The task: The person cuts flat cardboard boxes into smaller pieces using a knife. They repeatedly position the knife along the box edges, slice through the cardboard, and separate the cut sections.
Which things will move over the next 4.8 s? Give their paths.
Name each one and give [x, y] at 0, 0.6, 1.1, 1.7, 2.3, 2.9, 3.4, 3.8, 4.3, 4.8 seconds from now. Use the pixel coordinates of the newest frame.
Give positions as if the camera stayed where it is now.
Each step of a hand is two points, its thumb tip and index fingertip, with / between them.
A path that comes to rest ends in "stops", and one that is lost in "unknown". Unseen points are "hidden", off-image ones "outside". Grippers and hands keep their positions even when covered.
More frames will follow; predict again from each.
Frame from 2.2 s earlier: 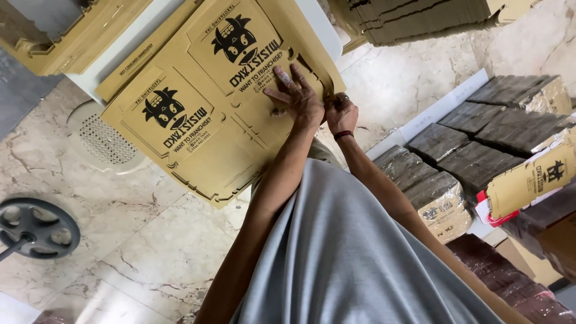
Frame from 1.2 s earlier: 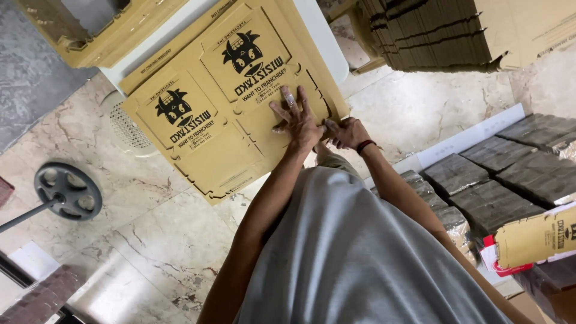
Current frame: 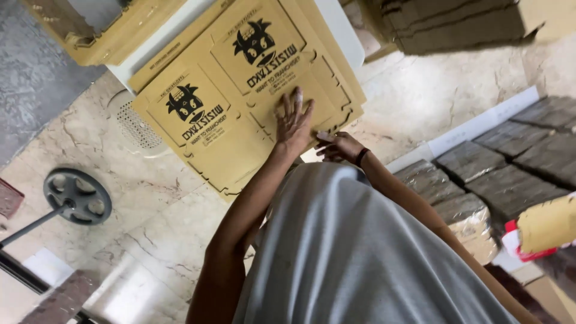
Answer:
die-cut cardboard sheets: [245, 95] [245, 103] [247, 99] [251, 104] [250, 100] [249, 95] [242, 94] [246, 97] [255, 92] [256, 90]
left hand: [303, 131]/[312, 102] [286, 131]/[311, 118] [284, 137]/[305, 109] [280, 137]/[308, 113] [283, 129]/[308, 113] [283, 123]/[305, 108] [291, 126]/[298, 111] [337, 74]/[314, 74] [352, 69]/[338, 78] [356, 72]/[335, 83]
right hand: [318, 133]/[318, 143] [295, 143]/[296, 158] [282, 158]/[278, 164] [285, 143]/[284, 147] [288, 141]/[288, 150] [288, 143]/[290, 159] [356, 86]/[352, 91] [356, 78]/[344, 86] [350, 98]/[348, 98] [350, 94]/[347, 99]

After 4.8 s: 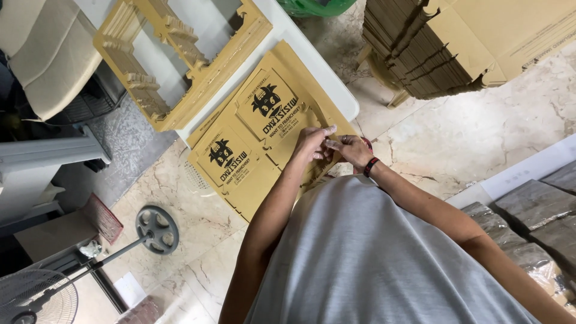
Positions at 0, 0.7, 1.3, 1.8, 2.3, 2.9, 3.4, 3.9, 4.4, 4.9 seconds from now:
printed cardboard box blanks: [290, 123] [290, 123] [292, 127] [295, 127] [297, 126] [304, 119] [351, 101] [324, 150] [269, 131] [278, 123]
left hand: [335, 126]/[326, 135] [312, 141]/[310, 143] [317, 136]/[319, 136] [305, 146]/[306, 146] [287, 153]/[290, 155] [291, 158]/[298, 158] [300, 143]/[307, 148] [252, 122]/[249, 95] [207, 140]/[205, 130] [216, 137]/[210, 127]
right hand: [330, 143]/[330, 147] [323, 142]/[322, 151] [329, 140]/[330, 124] [339, 160]/[339, 165] [331, 156]/[335, 162] [334, 148]/[339, 153] [390, 126]/[401, 114] [351, 170]/[348, 161] [310, 151]/[313, 150] [330, 134]/[327, 132]

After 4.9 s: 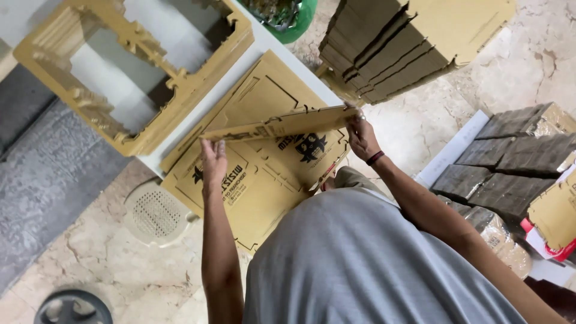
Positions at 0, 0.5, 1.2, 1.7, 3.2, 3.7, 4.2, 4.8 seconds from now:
printed cardboard box blanks: [279, 126] [369, 19] outside outside hidden hidden hidden hidden
left hand: [222, 142]/[211, 134] [277, 7]/outside outside outside [248, 248]/[238, 249] [278, 191]/[242, 183] [281, 192]/[240, 179] [275, 191]/[286, 192]
right hand: [346, 122]/[341, 121] [454, 45]/[444, 43] outside outside [291, 200]/[290, 196] [288, 197]/[291, 200] [289, 198]/[287, 200] [286, 201]/[292, 203]

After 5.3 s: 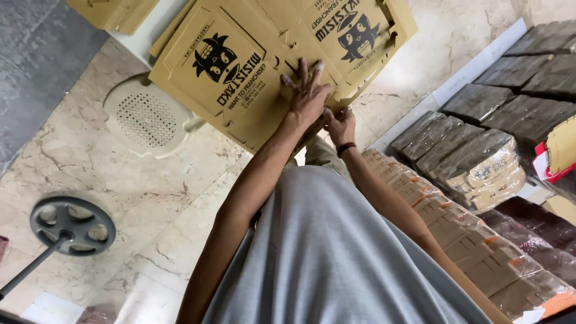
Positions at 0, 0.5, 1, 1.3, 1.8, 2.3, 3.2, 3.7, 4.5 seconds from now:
die-cut cardboard sheets: [286, 45] [296, 50] [299, 50] [300, 41] [297, 59] [288, 66] [303, 40] [289, 35] [292, 49]
left hand: [311, 95]/[326, 97] [319, 108]/[302, 66] [313, 114]/[294, 75] [314, 113]/[296, 75] [290, 118]/[291, 78] [295, 120]/[291, 80] [239, 122]/[206, 96] [235, 121]/[222, 106] [235, 128]/[226, 106]
right hand: [325, 107]/[332, 111] [329, 107]/[329, 118] [328, 107]/[331, 123] [332, 105]/[334, 119] [312, 124]/[313, 133] [309, 123]/[313, 140] [403, 24]/[413, 4] [396, 31]/[409, 17] [365, 82]/[367, 45]

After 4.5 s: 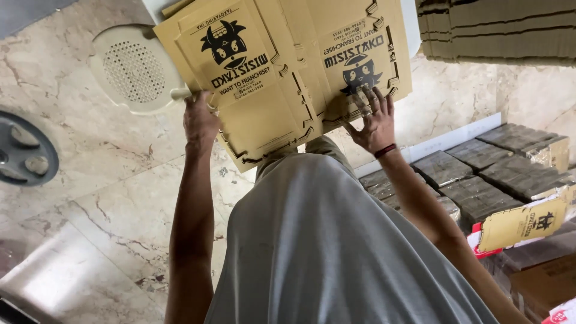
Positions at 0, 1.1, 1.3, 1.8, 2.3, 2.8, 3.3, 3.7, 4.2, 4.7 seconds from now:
right hand: [346, 120]/[357, 90] [332, 128]/[331, 117] [325, 116]/[329, 115] [330, 116]/[332, 116] [331, 121]/[337, 126] [333, 134]/[341, 137] [352, 131]/[359, 115] [420, 78]/[419, 86] [395, 37]/[375, 20] [398, 48]/[387, 35]

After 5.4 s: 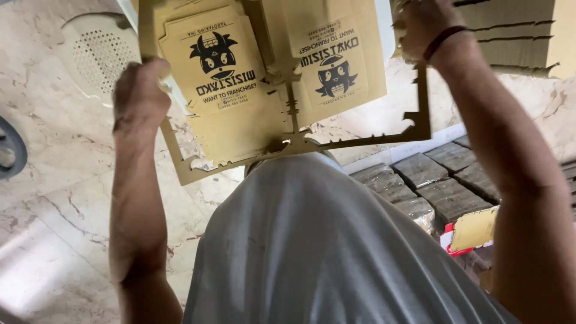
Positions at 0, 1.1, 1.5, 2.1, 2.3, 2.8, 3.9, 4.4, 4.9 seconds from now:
die-cut cardboard sheets: [286, 72] [266, 50] stops
left hand: [154, 88]/[168, 77] [170, 90]/[176, 63] stops
right hand: [409, 46]/[393, 31] [362, 35]/[359, 13] [366, 32]/[355, 12] [381, 24]/[361, 8] [381, 26]/[366, 3] [388, 22]/[373, 6] [378, 41]/[378, 14] [369, 33]/[378, 15] [362, 27]/[378, 10]

